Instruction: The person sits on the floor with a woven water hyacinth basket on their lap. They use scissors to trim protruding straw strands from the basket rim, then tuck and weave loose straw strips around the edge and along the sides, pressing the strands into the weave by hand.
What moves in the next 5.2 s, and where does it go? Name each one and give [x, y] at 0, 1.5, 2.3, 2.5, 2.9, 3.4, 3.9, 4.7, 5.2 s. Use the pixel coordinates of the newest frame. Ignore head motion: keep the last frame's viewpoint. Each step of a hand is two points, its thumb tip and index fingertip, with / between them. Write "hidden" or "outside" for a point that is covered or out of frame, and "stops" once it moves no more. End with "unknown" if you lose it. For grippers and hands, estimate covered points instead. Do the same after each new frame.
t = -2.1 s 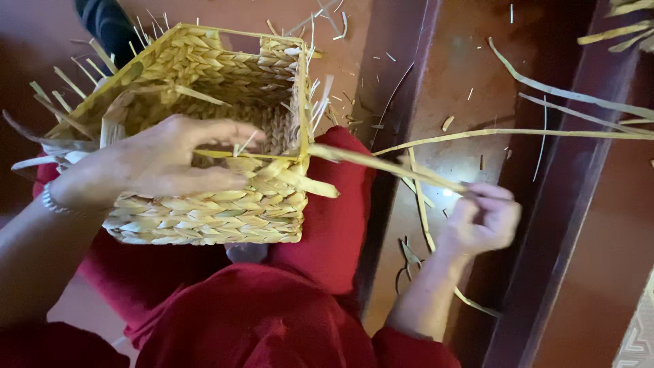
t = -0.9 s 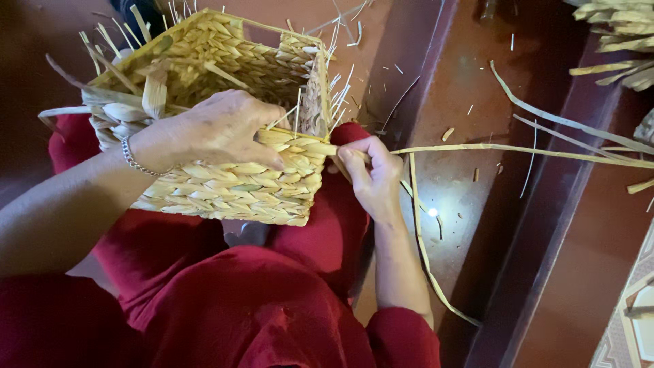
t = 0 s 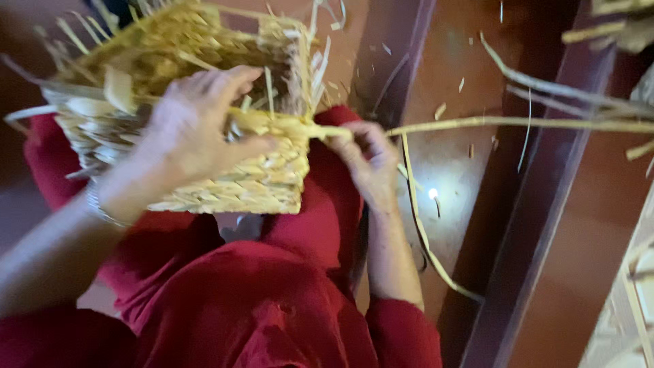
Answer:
woven water hyacinth basket: [194, 112] [234, 141] [230, 129] stops
black metal scissors: [420, 256] [427, 233] [372, 172] [377, 170] [367, 160] [369, 164] [355, 157] [357, 154] [361, 163]
left hand: [276, 142]/[257, 69] [295, 118]/[298, 97] [308, 139]/[319, 122] [308, 130]/[313, 120] [304, 137]/[314, 115] [304, 126]/[309, 126] [299, 130]/[305, 118] [297, 130]/[310, 116] [288, 128]/[301, 109]
right hand: [340, 138]/[342, 132] [415, 234]/[434, 216] [357, 199]/[361, 157] [369, 201]/[365, 152] [366, 194]/[355, 146] [353, 192]/[356, 149] [350, 189]/[342, 146] [354, 187]/[343, 142] [348, 189]/[352, 151]

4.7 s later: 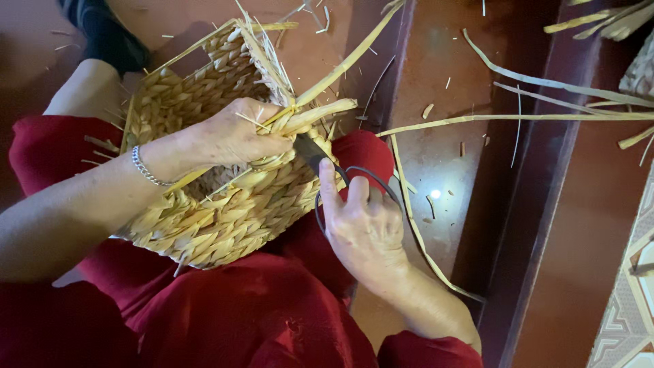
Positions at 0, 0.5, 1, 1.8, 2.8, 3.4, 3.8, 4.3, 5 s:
woven water hyacinth basket: [223, 151] [225, 152] [222, 150] [220, 154] [219, 100] [258, 99] [228, 98] [198, 88] [203, 98]
black metal scissors: [337, 176] [342, 184] [329, 175] [420, 227] hidden [393, 247] stops
left hand: [289, 149]/[300, 134] [279, 148]/[292, 128] [283, 146]/[297, 138] [220, 127]/[220, 130] [80, 95]/[92, 89] [122, 88]/[134, 88] [111, 148]/[61, 119] [107, 128]/[98, 115] [114, 118]/[96, 111]
right hand: [345, 201]/[330, 160] [339, 202]/[340, 168] [328, 196]/[326, 160] [412, 231]/[433, 223] [345, 54]/[367, 28] [355, 88]/[383, 59] [340, 85]/[357, 53] [168, 154]/[155, 136] [149, 146]/[124, 131]

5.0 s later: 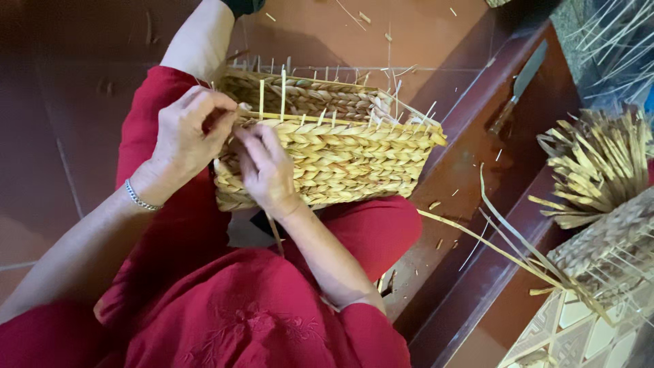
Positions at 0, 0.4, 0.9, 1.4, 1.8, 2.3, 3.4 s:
woven water hyacinth basket: [322, 143] [321, 133] [322, 149] [322, 137] [324, 139] [298, 156] [320, 138]
left hand: [235, 112]/[230, 103] [244, 122]/[245, 113] [228, 132]/[227, 131] [226, 110]/[226, 108] [231, 114]/[227, 109] [202, 123]/[190, 128] [237, 105]/[227, 113]
right hand: [245, 149]/[238, 129] [265, 125]/[265, 112] [239, 125]/[245, 120] [250, 130]/[256, 131] [247, 167]/[264, 166] [309, 178]/[309, 177] [342, 86]/[353, 97]

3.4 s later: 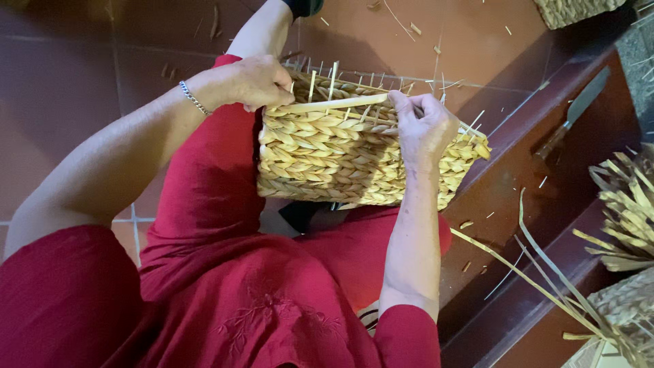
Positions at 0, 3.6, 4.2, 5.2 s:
woven water hyacinth basket: [363, 143] hidden [371, 155] [370, 141]
long yellow straw strip: hidden [592, 220] [387, 132] [395, 151]
right hand: [394, 92]/[404, 105] [521, 199]/[527, 201] [420, 155]/[426, 153] [315, 126]/[314, 111]

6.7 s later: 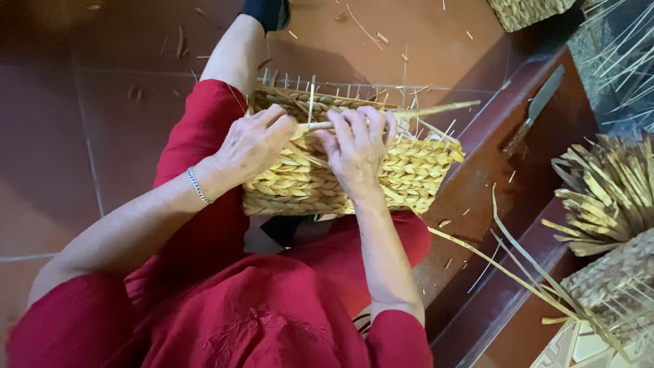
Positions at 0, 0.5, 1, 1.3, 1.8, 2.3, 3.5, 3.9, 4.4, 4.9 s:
woven water hyacinth basket: [347, 155] [351, 156] [349, 155] [349, 158] [351, 160] [350, 161] [348, 168] [349, 169] [346, 166] [325, 170]
long yellow straw strip: [376, 184] [385, 190] [388, 198] [403, 189] [407, 179] [402, 181] [417, 209] [424, 213] [408, 208] [358, 199]
left hand: [288, 135]/[289, 128] [283, 134]/[281, 129] [289, 117]/[291, 90] [299, 124]/[302, 121] [302, 155]/[305, 132] [295, 145]/[298, 139] [310, 157]/[311, 142] [317, 149]/[320, 140] [313, 134]/[311, 129] [290, 142]/[297, 135]
right hand: [319, 130]/[331, 116] [310, 146]/[326, 154] [314, 169]/[326, 153] [331, 149]/[334, 145] [332, 133]/[340, 133] [321, 133]/[340, 137] [341, 142]/[352, 143] [338, 145]/[357, 149] [336, 153]/[350, 163] [423, 180]/[430, 177]

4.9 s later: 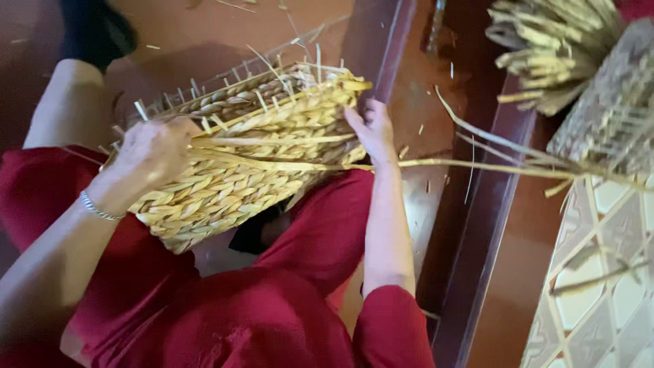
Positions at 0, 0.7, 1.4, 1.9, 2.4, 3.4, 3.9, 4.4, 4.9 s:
woven water hyacinth basket: [245, 153] [244, 166] [230, 147] [229, 154] [235, 153] [232, 165] [230, 166] [226, 165] [221, 162]
long yellow straw strip: [276, 165] [199, 215] [242, 217] [305, 255] stops
left hand: [188, 146]/[195, 135] [112, 135]/[116, 133] [136, 129]/[141, 132] [324, 210]/[356, 185] [276, 156]/[292, 152] [314, 188]/[332, 169] [326, 193]/[336, 178] [288, 184]/[299, 169] [288, 179]/[288, 171]
right hand: [350, 112]/[357, 104] [324, 228]/[340, 228] [378, 195]/[399, 165] [333, 183]/[357, 168] [347, 175]/[373, 155] [351, 169]/[351, 163] [340, 166]/[345, 161] [344, 186]/[343, 166] [339, 172]/[340, 170]

